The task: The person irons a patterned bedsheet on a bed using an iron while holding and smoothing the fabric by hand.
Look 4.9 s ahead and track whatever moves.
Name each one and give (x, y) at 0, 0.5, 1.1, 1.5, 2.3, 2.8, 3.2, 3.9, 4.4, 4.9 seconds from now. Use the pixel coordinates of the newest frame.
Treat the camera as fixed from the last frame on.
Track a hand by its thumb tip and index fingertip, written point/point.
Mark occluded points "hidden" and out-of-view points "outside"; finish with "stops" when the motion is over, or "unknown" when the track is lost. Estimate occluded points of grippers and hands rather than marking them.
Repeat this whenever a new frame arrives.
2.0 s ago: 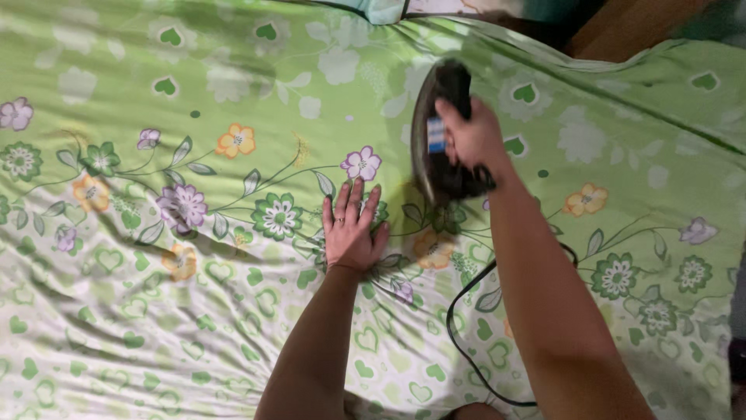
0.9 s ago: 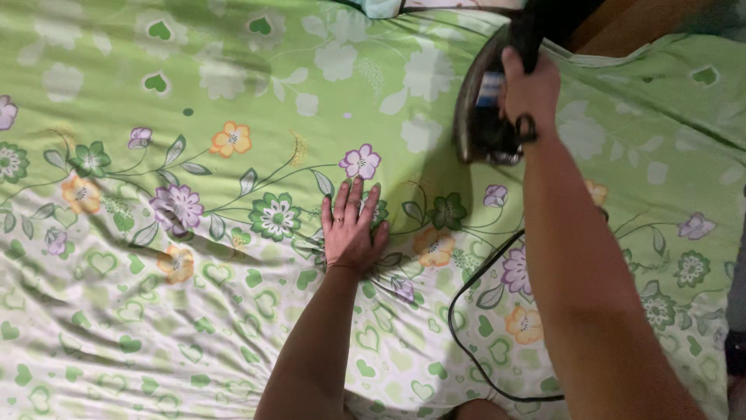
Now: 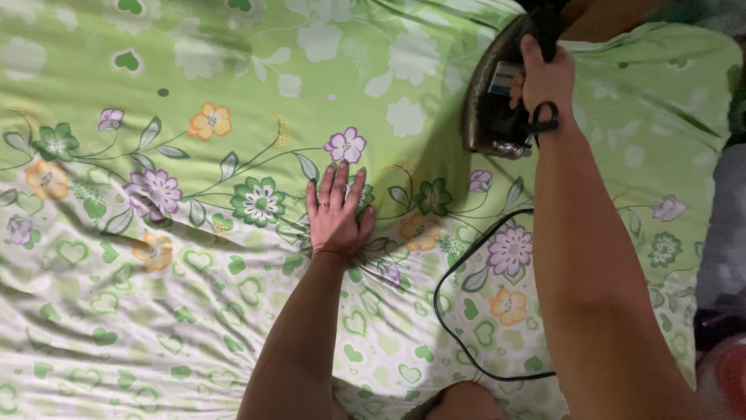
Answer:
black corded clothes iron: (508, 85) (493, 216) (500, 154) (479, 242) (445, 255) (412, 163) (514, 234) (544, 237) (569, 245) (703, 313)
right hand: (531, 41)/(531, 46) (504, 191)/(508, 204) (514, 126)/(516, 138) (487, 221)/(491, 229) (442, 244)/(445, 242) (398, 134)/(401, 132) (523, 218)/(529, 223) (566, 218)/(566, 230) (584, 232)/(587, 240) (733, 296)/(728, 305)

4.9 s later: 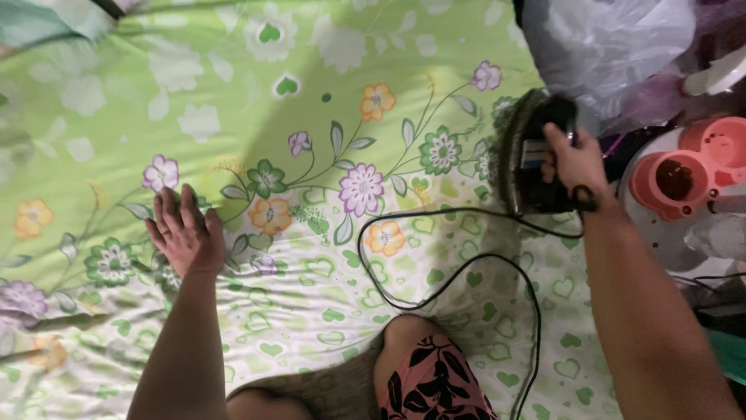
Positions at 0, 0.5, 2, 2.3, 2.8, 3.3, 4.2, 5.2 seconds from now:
black corded clothes iron: (539, 154) (399, 147) (490, 110) (501, 185) (520, 136) (535, 202) (458, 130) (422, 123)
left hand: (216, 214)/(188, 185) (422, 260)/(410, 245) (349, 179)/(329, 149) (349, 179)/(330, 148) (345, 180)/(326, 148) (346, 180)/(325, 148) (344, 179)/(319, 149) (339, 185)/(316, 154)
right hand: (549, 127)/(552, 136) (395, 125)/(397, 127) (504, 75)/(505, 93) (514, 161)/(513, 174) (538, 103)/(538, 116) (550, 175)/(549, 190) (467, 102)/(471, 122) (427, 92)/(431, 113)

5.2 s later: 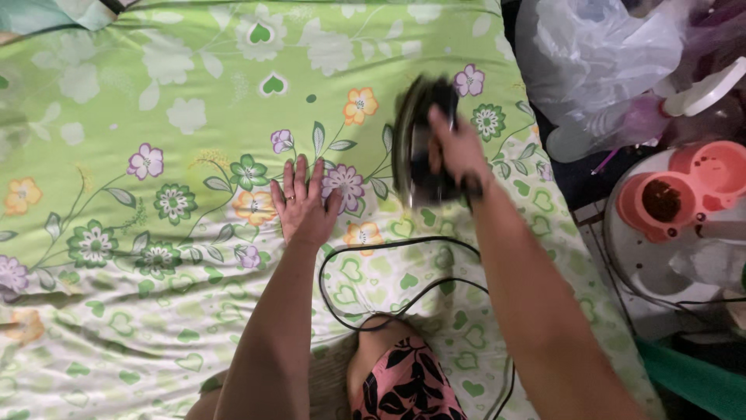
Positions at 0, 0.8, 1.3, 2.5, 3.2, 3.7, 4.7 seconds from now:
black corded clothes iron: (425, 140) (382, 147) (327, 137) (390, 190) (455, 198) (469, 208) (469, 208)
left hand: (338, 193)/(318, 160) (292, 226)/(263, 201) (288, 223)/(259, 200) (290, 229)/(262, 201) (316, 279)/(302, 263) (365, 314)/(374, 318) (430, 356)/(428, 338)
right hand: (432, 111)/(434, 131) (378, 119)/(385, 134) (312, 107)/(326, 118) (385, 168)/(394, 174) (459, 196)/(474, 185) (398, 347)/(401, 302) outside/(528, 399)

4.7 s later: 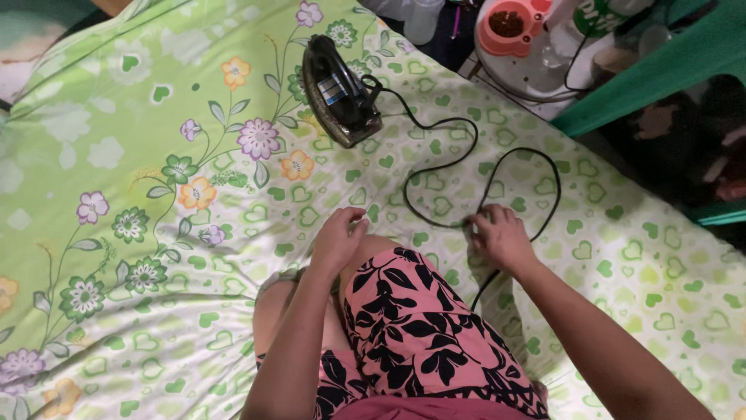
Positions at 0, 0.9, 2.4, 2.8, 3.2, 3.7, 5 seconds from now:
black corded clothes iron: (338, 93) (338, 93) (306, 31) outside outside outside outside
left hand: (364, 223)/(361, 214) (376, 215)/(373, 206) (224, 61)/(190, 42) outside outside outside outside
right hand: (476, 239)/(470, 219) (553, 224)/(545, 215) (308, 13)/(321, 6) outside outside outside outside

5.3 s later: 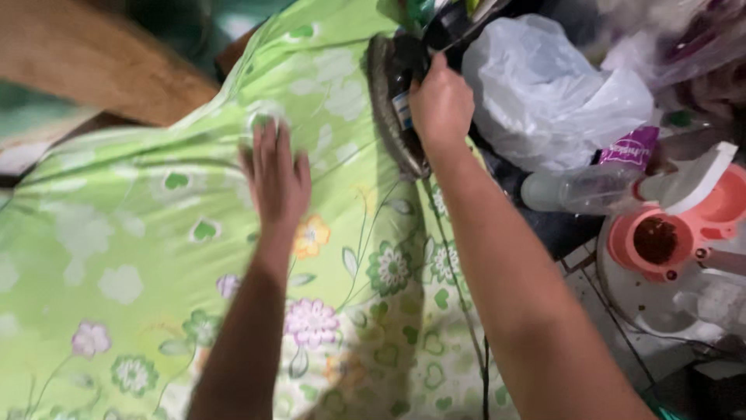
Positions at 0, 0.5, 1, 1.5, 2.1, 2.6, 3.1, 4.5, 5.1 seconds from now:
black corded clothes iron: (401, 107) (354, 177) (340, 163) (490, 263) (544, 339) (475, 383) (436, 385) (348, 359) (305, 318)
left hand: (302, 156)/(282, 126) (280, 234)/(248, 211) (276, 236)/(243, 212) (288, 254)/(253, 227) (370, 375)/(341, 340) (373, 393)/(349, 353) (332, 401)/(302, 372) (291, 410)/(258, 388) (286, 414)/(256, 395)
right hand: (417, 81)/(435, 65) (346, 171)/(357, 146) (332, 154)/(355, 133) (495, 242)/(519, 239) (538, 318)/(565, 318) (467, 376)/(489, 348) (431, 387)/(444, 347) (341, 370)/(349, 327) (279, 324)/(297, 279)

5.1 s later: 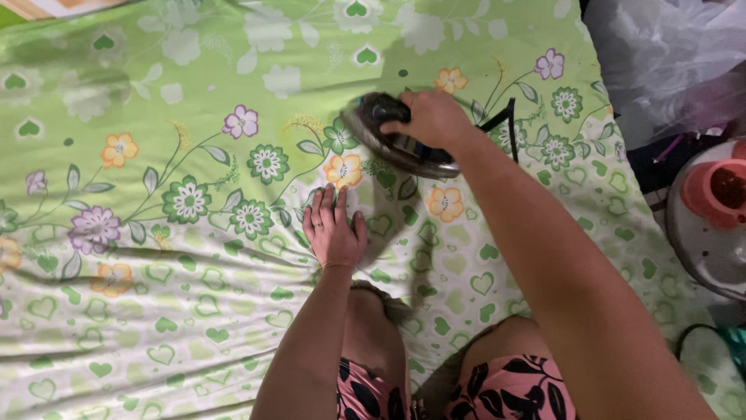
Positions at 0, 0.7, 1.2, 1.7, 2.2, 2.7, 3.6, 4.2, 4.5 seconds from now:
black corded clothes iron: (400, 138) (385, 126) (387, 152) (332, 127) (284, 169) (289, 188) (258, 176) (243, 193) (214, 145)
left hand: (359, 214)/(342, 188) (290, 248)/(268, 234) (235, 244)/(195, 260) (204, 259)/(203, 271) (199, 259)/(195, 270) (208, 262)/(198, 268) (204, 258)/(194, 264) stops
right hand: (381, 130)/(401, 104) (366, 112)/(393, 91) (383, 141)/(398, 123) (334, 113)/(343, 94) (287, 161)/(287, 137) (296, 181)/(300, 162) (265, 167)/(262, 144) (248, 186)/(242, 162) (217, 132)/(224, 107)

